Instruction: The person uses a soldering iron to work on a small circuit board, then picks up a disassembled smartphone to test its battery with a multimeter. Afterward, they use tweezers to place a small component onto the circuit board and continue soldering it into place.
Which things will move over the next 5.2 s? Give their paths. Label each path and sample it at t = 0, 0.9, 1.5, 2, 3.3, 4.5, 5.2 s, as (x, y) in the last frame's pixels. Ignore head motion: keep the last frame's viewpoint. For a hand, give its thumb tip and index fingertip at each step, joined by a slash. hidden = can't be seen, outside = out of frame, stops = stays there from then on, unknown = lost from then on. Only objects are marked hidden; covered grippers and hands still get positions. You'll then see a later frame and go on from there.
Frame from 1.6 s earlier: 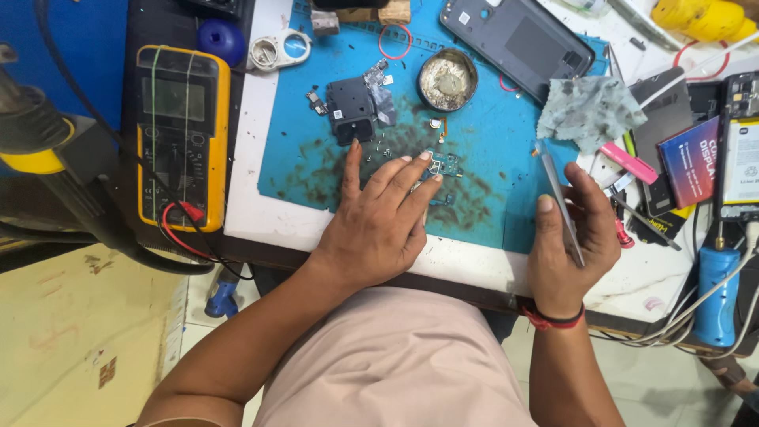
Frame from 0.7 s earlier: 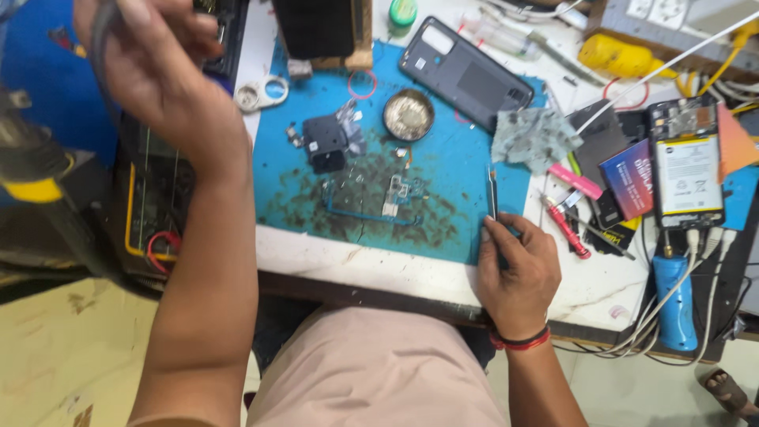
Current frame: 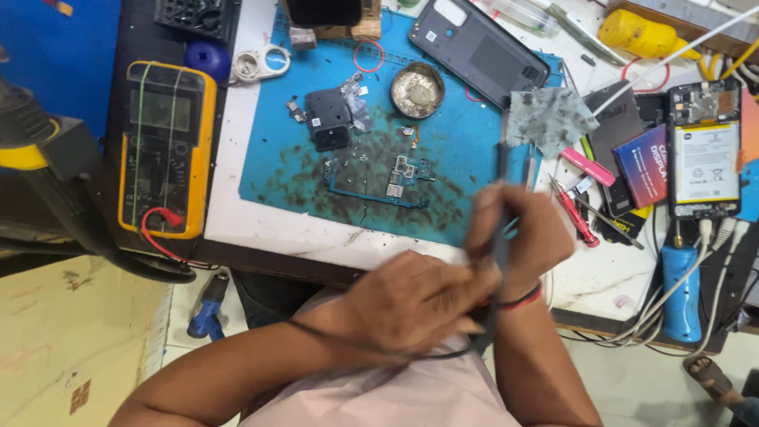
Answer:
black soldering iron: (500, 231) (507, 258) (492, 259) (490, 257) stops
left hand: (460, 337)/(477, 275) (423, 221)/(416, 188) stops
right hand: (490, 185)/(504, 181) (467, 219)/(478, 209) (450, 219)/(461, 216) stops

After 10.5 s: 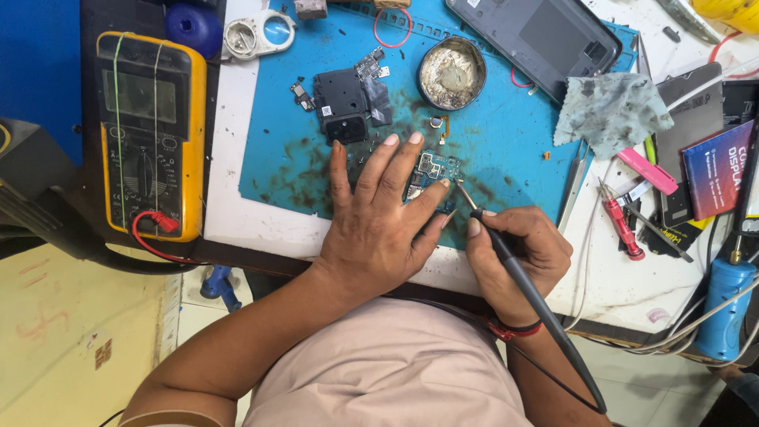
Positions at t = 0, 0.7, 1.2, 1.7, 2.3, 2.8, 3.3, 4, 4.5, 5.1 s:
black soldering iron: (518, 273) (519, 273) (519, 273) (519, 273) (519, 272) (519, 272) (519, 272) (521, 274) (539, 276) (542, 275)
small metal phone component: (302, 96) (302, 96) (302, 96) (302, 96) (302, 96) (302, 96) (302, 96) (302, 96) (302, 96) (312, 109)
left hand: (445, 221)/(442, 184) (445, 221)/(442, 184) (444, 221)/(441, 184) (445, 221)/(442, 184) (445, 221)/(442, 184) (445, 220)/(442, 183) (445, 221)/(442, 184) (444, 222)/(443, 185) (442, 220)/(410, 158) (432, 222)/(417, 155)
right hand: (477, 222)/(489, 220) (476, 222)/(490, 219) (476, 222)/(490, 219) (476, 221)/(490, 218) (476, 222)/(490, 219) (476, 220)/(491, 218) (477, 221)/(489, 219) (480, 221)/(495, 221) (505, 220)/(522, 216) (509, 220)/(523, 213)

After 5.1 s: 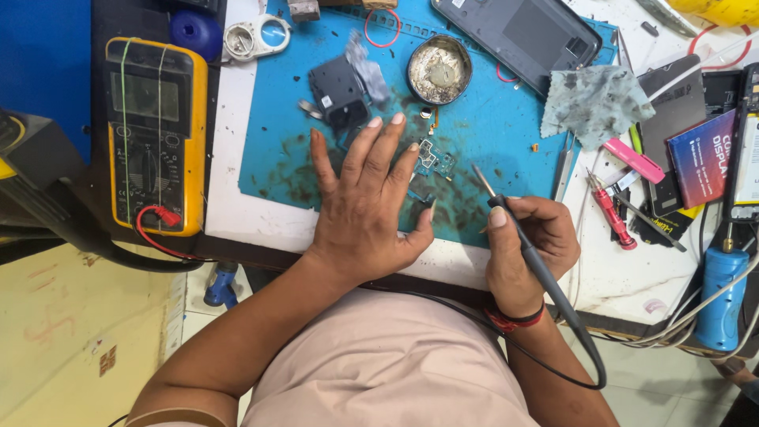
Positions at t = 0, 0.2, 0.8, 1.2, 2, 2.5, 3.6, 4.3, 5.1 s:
black soldering iron: (535, 262) (527, 261) (518, 269) (514, 271) (505, 271) (505, 271) (512, 275) (517, 279) (510, 271)
black camera cover plate with foil: (340, 90) (338, 71) stops
left hand: (427, 214)/(410, 150) (418, 217)/(409, 144) (422, 215)/(420, 160) (421, 215)/(419, 191) (422, 212)/(418, 190) (423, 211)/(417, 190) (423, 212)/(419, 188) (442, 247)/(428, 202) (438, 241)/(429, 201)
right hand: (500, 210)/(514, 204) (489, 210)/(504, 203) (473, 219)/(489, 215) (469, 223)/(483, 223) (460, 227)/(472, 226) (460, 226)/(472, 227) (467, 223)/(480, 223) (466, 222)/(479, 220) (458, 219)/(471, 223)

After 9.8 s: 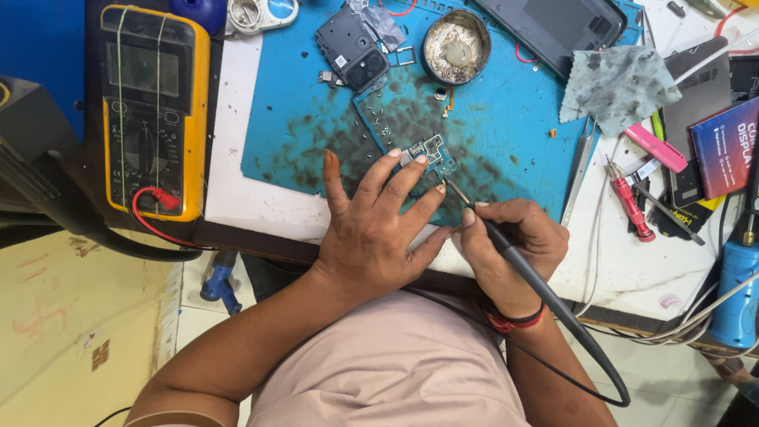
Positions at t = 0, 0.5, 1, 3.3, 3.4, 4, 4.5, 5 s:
blue L-shaped circuit board: (420, 151) (419, 151) (419, 152) hidden (408, 162) stops
disassembled smartphone with battery: hidden hidden hidden outside outside outside (572, 248) (408, 229)
left hand: (447, 233)/(437, 193) (448, 233)/(438, 193) (447, 234)/(438, 193) (369, 319)/(365, 316) (379, 321)/(374, 319) (417, 318)/(416, 316) (414, 203)/(479, 122) (424, 199)/(432, 175)
right hand: (469, 211)/(482, 214) (473, 210)/(486, 213) (472, 211)/(485, 213) (314, 120)/(322, 102) (548, 127)/(555, 113) outside (587, 279)/(555, 234) (488, 229)/(465, 216)

